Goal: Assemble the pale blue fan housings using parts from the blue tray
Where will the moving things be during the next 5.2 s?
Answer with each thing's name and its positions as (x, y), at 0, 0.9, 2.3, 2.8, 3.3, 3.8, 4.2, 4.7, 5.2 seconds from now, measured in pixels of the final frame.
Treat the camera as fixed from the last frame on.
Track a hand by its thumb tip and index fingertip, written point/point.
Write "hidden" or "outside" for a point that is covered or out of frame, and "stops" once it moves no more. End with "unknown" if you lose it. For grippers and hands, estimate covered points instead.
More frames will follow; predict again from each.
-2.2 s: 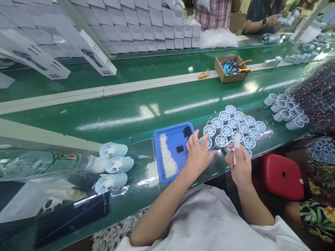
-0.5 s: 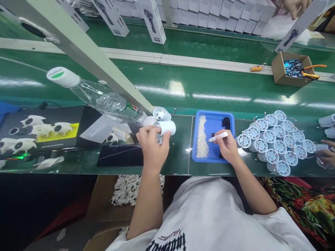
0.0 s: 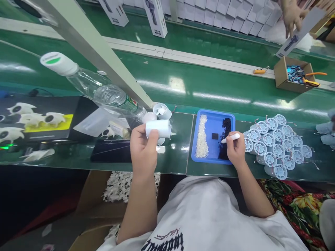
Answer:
white pen-shaped tool: (231, 138) (221, 133) (225, 200) (226, 208) (256, 174) (289, 189) (284, 182) (247, 169) (224, 139)
pale blue fan housing: (159, 129) (170, 133) hidden hidden (227, 144) (250, 156) (249, 156) (253, 157) (253, 157)
left hand: (156, 127)/(151, 127) (168, 129)/(161, 130) unknown
right hand: (228, 136)/(228, 135) (218, 135)/(219, 134) (231, 218)/(210, 208) (235, 227)/(209, 213) (264, 177)/(242, 170) (299, 192)/(273, 181) (292, 184)/(270, 175) (250, 178)/(241, 171) (223, 138)/(222, 138)

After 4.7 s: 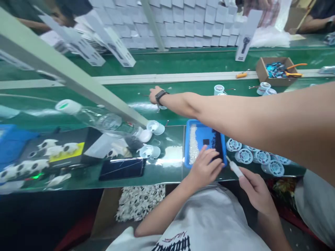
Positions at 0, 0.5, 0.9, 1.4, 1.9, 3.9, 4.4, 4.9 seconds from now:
white pen-shaped tool: (235, 168) (211, 143) (206, 141) (206, 142) (209, 140) (213, 208) (246, 178) (306, 210)
pale blue fan housing: (155, 128) (158, 127) (157, 126) (151, 136) (151, 138) hidden (221, 150) (254, 169)
left hand: (222, 164)/(222, 163) (161, 131)/(159, 129) (159, 128)/(152, 131) (152, 137)/(148, 140) (150, 137)/(146, 141) unknown
right hand: (238, 177)/(231, 171) (208, 142)/(210, 142) (205, 140)/(206, 139) (204, 142)/(205, 141) (205, 141)/(207, 142) (211, 215)/(200, 213) (255, 188)/(236, 185) (315, 210)/(289, 199)

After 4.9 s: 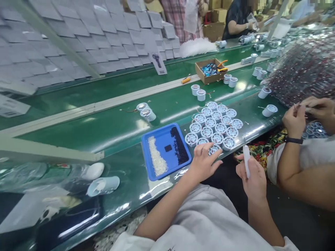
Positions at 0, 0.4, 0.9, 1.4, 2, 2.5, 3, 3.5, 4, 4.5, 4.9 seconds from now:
white pen-shaped tool: (247, 160) (193, 161) (170, 149) (169, 150) (168, 150) (176, 143) (172, 146) (174, 141) (172, 140) (172, 137) (172, 134)
pale blue fan housing: (104, 186) (104, 186) (102, 181) (93, 186) (94, 183) (97, 182) (102, 183) (103, 185) (101, 187) (99, 188) (101, 187)
left hand: (216, 157)/(219, 150) (120, 169)/(105, 168) (111, 180)/(105, 186) (91, 184)/(100, 188) (94, 180)/(102, 185) (96, 179)/(106, 184) (103, 178)/(109, 184) (104, 181)/(108, 186) (105, 182)/(107, 190) (104, 183)/(108, 190) (100, 184)/(111, 188)
right hand: (249, 157)/(237, 159) (194, 164)/(195, 161) (166, 150)/(168, 150) (164, 151)/(167, 152) (162, 152)/(166, 152) (173, 144)/(176, 143) (167, 148)/(171, 146) (166, 142)/(175, 142) (166, 142)/(174, 143) (165, 137)/(173, 138) (164, 135)/(174, 135)

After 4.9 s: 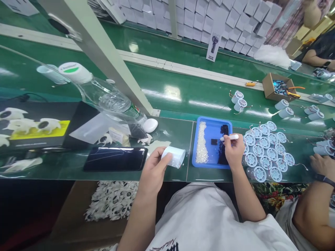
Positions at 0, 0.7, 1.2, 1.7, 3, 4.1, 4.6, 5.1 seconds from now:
white pen-shaped tool: (230, 137) (228, 137) (229, 136) (228, 136) (229, 152) (222, 172) (232, 187) hidden
pale blue fan housing: (174, 157) (177, 156) (179, 155) (178, 156) (184, 154) hidden hidden (302, 153)
left hand: (171, 152)/(169, 158) (177, 151)/(172, 159) (178, 151)/(172, 159) (182, 151)/(173, 159) (185, 153)/(174, 152) unknown
right hand: (225, 135)/(229, 138) (225, 134)/(226, 137) (225, 134)/(226, 137) (225, 134)/(226, 137) (226, 151)/(225, 149) (222, 179)/(217, 173) (241, 201)/(219, 192) unknown

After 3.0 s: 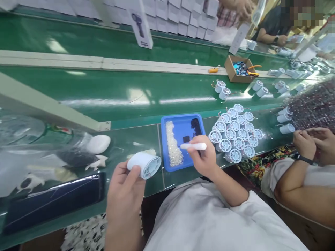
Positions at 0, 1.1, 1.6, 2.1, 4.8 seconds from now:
white pen-shaped tool: (194, 146) (192, 169) (202, 181) hidden hidden
pale blue fan housing: (144, 165) hidden hidden (267, 124) hidden
right hand: (190, 147)/(189, 145) (192, 176)/(189, 171) (206, 196)/(190, 191) unknown

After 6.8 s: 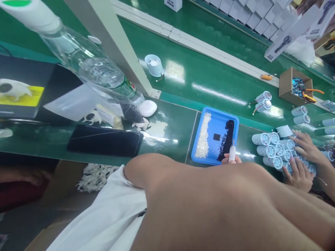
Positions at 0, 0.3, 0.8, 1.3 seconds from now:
white pen-shaped tool: hidden (235, 156) (249, 152) (241, 153)

